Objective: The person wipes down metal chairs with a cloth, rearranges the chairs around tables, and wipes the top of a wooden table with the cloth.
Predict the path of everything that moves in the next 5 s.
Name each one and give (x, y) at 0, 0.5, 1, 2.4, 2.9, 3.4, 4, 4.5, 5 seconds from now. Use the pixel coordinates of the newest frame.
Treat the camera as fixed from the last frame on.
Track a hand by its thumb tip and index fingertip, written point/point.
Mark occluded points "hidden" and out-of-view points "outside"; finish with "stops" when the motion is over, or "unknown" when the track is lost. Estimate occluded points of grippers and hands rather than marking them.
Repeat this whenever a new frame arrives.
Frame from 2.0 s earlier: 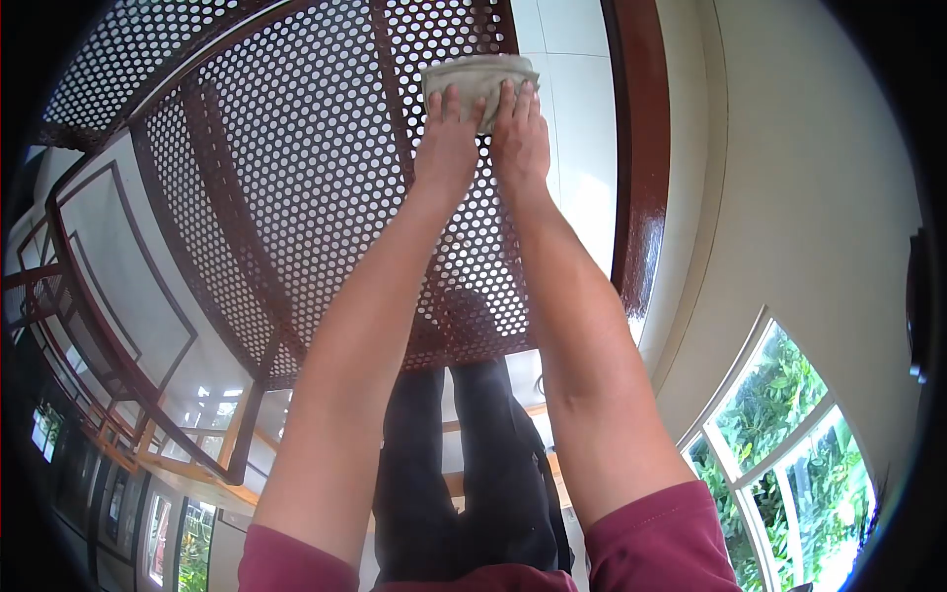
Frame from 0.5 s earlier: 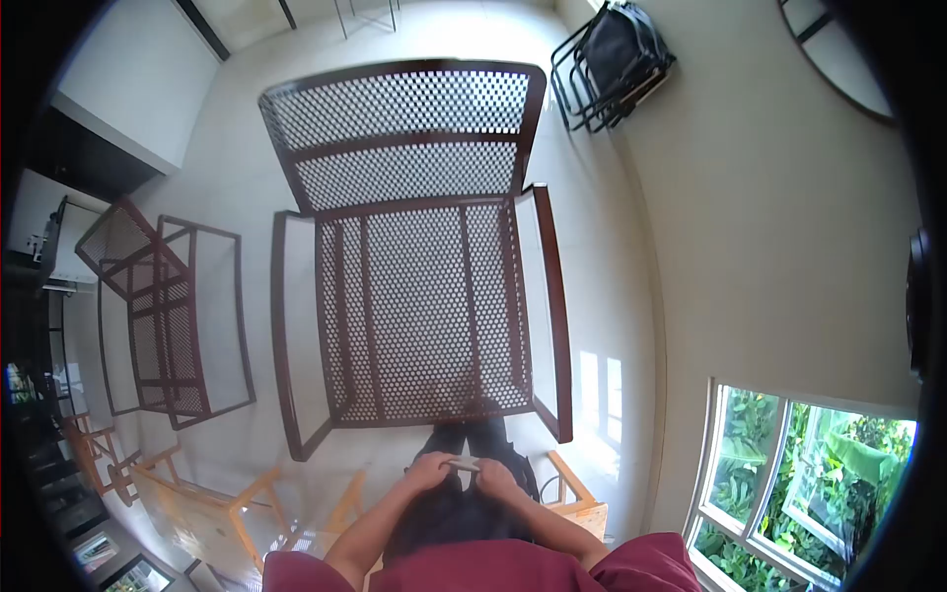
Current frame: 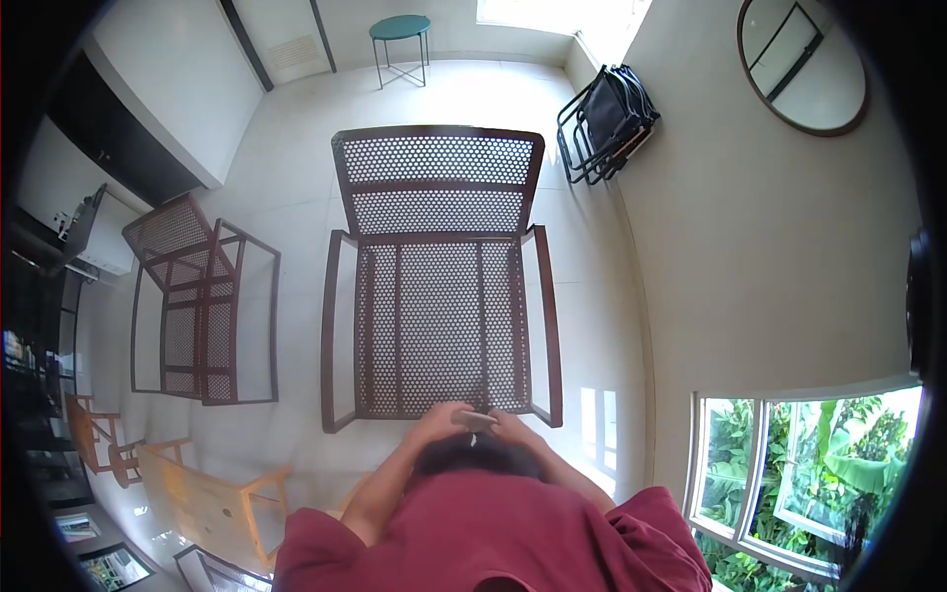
folded beige cloth: (473, 419) (476, 410) (497, 405) (465, 385) (380, 383) (393, 373) (372, 207) (357, 145) (370, 216)
left hand: (463, 427)/(471, 410) (462, 418)/(474, 402) (487, 415)/(496, 396) (461, 394)/(461, 382) (371, 392)/(381, 375) (384, 379)/(399, 369) (362, 212)/(373, 200) (350, 162)/(355, 143) (365, 237)/(365, 217)
right hand: (491, 425)/(489, 420) (491, 429)/(490, 413) (508, 420)/(514, 415) (473, 390)/(465, 384) (386, 387)/(389, 387) (398, 377)/(401, 376) (384, 208)/(379, 195) (368, 154)/(358, 139) (380, 226)/(368, 214)

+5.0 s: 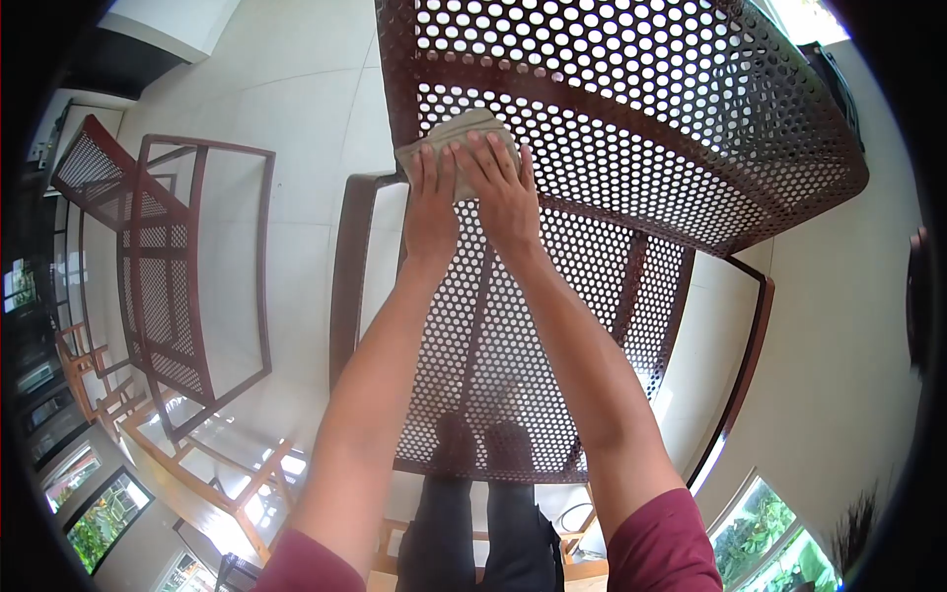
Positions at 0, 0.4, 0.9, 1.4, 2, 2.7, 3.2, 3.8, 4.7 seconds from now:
folded beige cloth: (460, 147) (494, 208) outside (615, 22) (555, 171) (583, 248) (748, 64) (665, 145) (585, 296)
left hand: (437, 196)/(445, 148) (450, 238)/(466, 205) outside (561, 48)/(614, 2) unknown
right hand: (485, 182)/(459, 145) (500, 236)/(483, 195) (717, 54)/outside (633, 70)/(621, 5) (566, 201)/(558, 161) (614, 261)/(601, 221) (756, 124)/(763, 62) (671, 185)/(677, 144) (600, 308)/(586, 288)

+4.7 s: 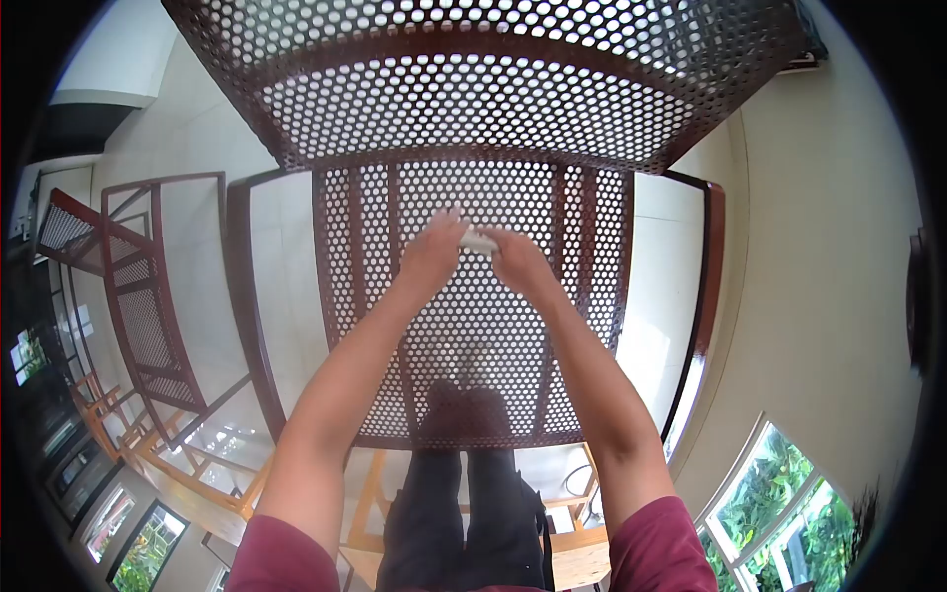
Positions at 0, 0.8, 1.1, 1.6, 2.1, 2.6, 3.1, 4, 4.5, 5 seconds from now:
folded beige cloth: (476, 240) outside outside (593, 77) (568, 128) (560, 219) (779, 40) (643, 125) (612, 168) (693, 171)
left hand: (447, 243)/(465, 221) outside outside (549, 104)/(583, 66) (529, 156)/(562, 120) (537, 225)/(556, 205) (730, 19)/(775, 3) (602, 145)/(640, 119) (583, 186)/(612, 161) (667, 168)/(676, 151)
right hand: (498, 250)/(479, 232) outside outside (621, 114)/(605, 67) (591, 159)/(579, 123) (585, 221)/(569, 197) (793, 80)/(792, 24) (657, 163)/(654, 121) (625, 197)/(619, 162) (724, 179)/(716, 142)

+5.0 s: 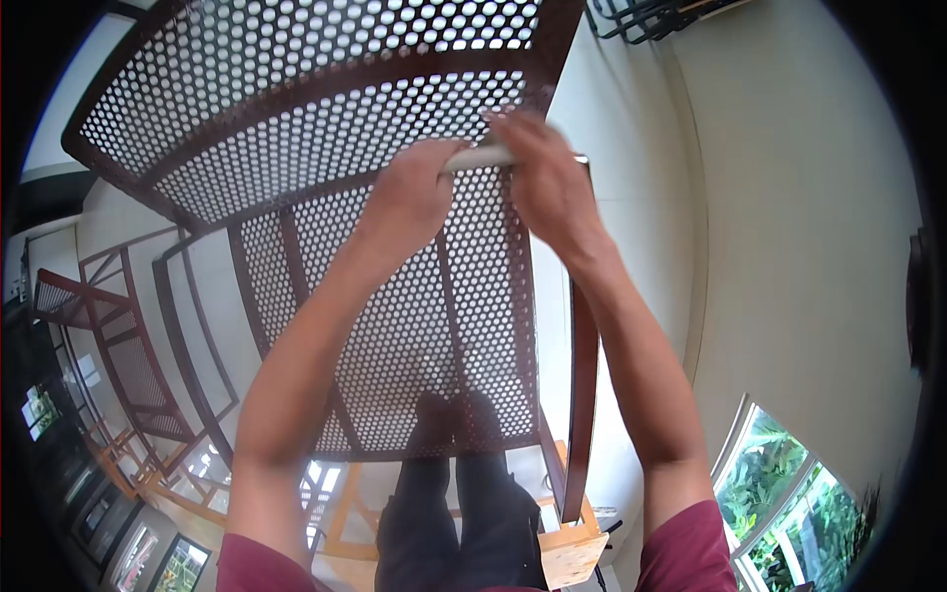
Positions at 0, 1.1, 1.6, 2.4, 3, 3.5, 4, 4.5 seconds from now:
folded beige cloth: (478, 158) (494, 138) (478, 279) (574, 263) (571, 463) (554, 539) outside outside
left hand: (440, 167)/(460, 140) (464, 161)/(493, 137) (461, 276)/(480, 253) (550, 297)/(582, 267) (547, 491)/(575, 472) (526, 553)/(550, 540) outside outside
right hand: (529, 152)/(500, 110) (504, 177)/(506, 138) (504, 275)/(495, 254) (608, 305)/(587, 264) (589, 493)/(580, 467) (566, 561)/(553, 545) outside outside

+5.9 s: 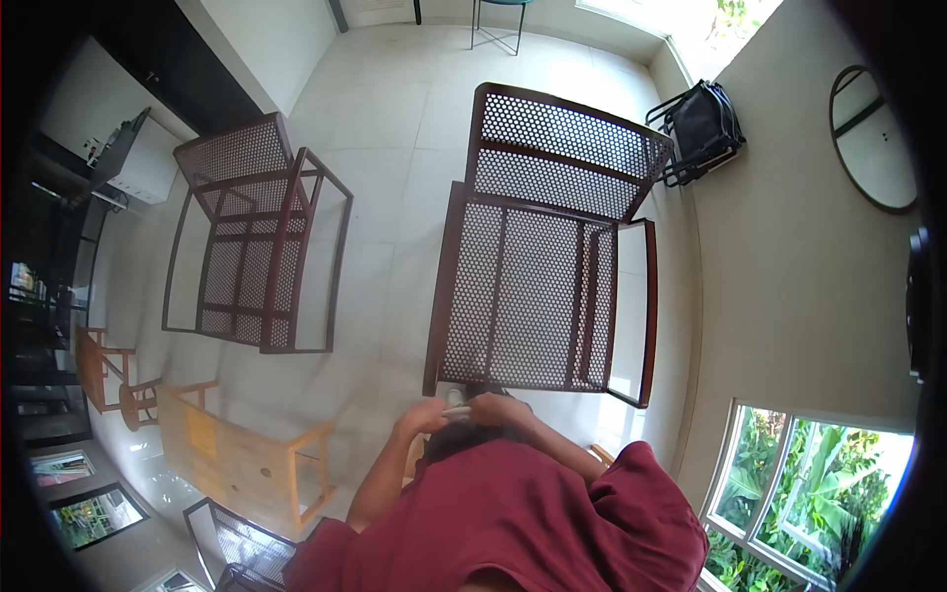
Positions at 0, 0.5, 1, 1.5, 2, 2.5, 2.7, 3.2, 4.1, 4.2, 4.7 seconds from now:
folded beige cloth: (457, 413) (454, 261) (455, 196) (445, 265) (431, 367) (425, 424) (427, 427) (358, 399) (329, 287) (336, 253) (339, 160)
left hand: (446, 418)/(450, 415) (440, 258)/(455, 249) (440, 209)/(454, 194) (427, 280)/(444, 264) (414, 383)/(430, 364) (415, 427)/(429, 422) (413, 431)/(427, 421) (345, 402)/(354, 386) (322, 282)/(332, 274) (328, 250)/(336, 243) (333, 160)/(343, 157)
right hand: (474, 412)/(471, 414) (470, 266)/(468, 271) (465, 207)/(462, 191) (457, 282)/(451, 260) (438, 386)/(435, 360) (436, 428)/(435, 415) (440, 429)/(434, 418) (380, 392)/(374, 380) (334, 304)/(338, 296) (344, 268)/(348, 266) (354, 165)/(358, 165)

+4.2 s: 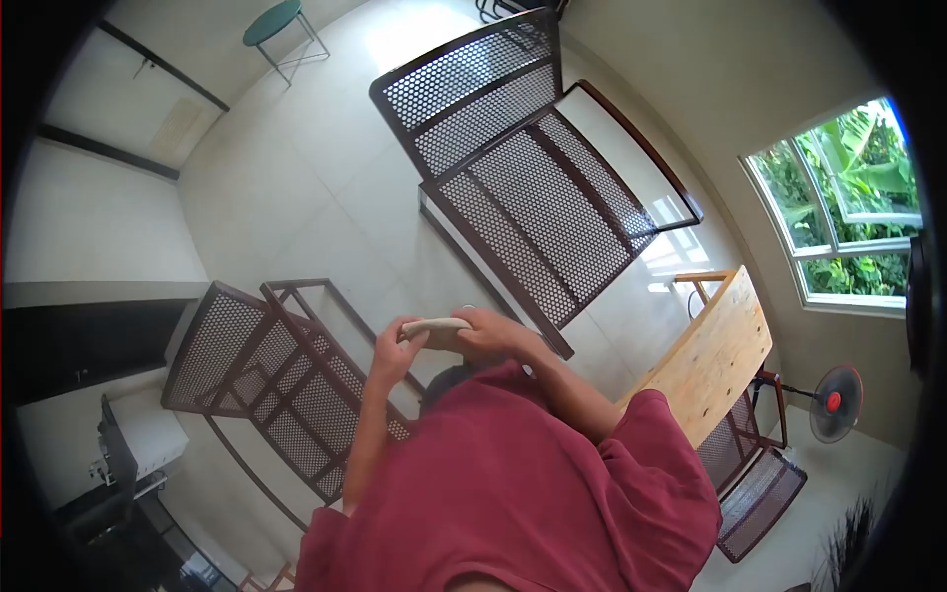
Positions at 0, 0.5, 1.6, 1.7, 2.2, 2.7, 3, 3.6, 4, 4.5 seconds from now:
folded beige cloth: (435, 329) (340, 255) (335, 73) (345, 68) (394, 25) (469, 48) (468, 57) (470, 62) (469, 63) (514, 85)
brown perforated metal armchair: (525, 185) (525, 185) (525, 185) (525, 185) (525, 185) (527, 185) (526, 190) (531, 190) (526, 186) (554, 214)
left hand: (425, 333)/(422, 322) (337, 260)/(339, 249) (325, 73)/(332, 67) (335, 64)/(343, 60) (391, 17)/(399, 17) (470, 38)/(476, 40) (476, 50)/(483, 52) (470, 51)/(477, 52) (471, 52)/(478, 51) (516, 75)/(523, 75)
right hand: (462, 333)/(455, 328) (361, 245)/(361, 241) (340, 80)/(347, 81) (349, 73)/(355, 74) (389, 34)/(399, 35) (449, 51)/(462, 52) (453, 54)/(464, 59) (456, 55)/(462, 61) (454, 58)/(462, 62) (497, 80)/(506, 84)

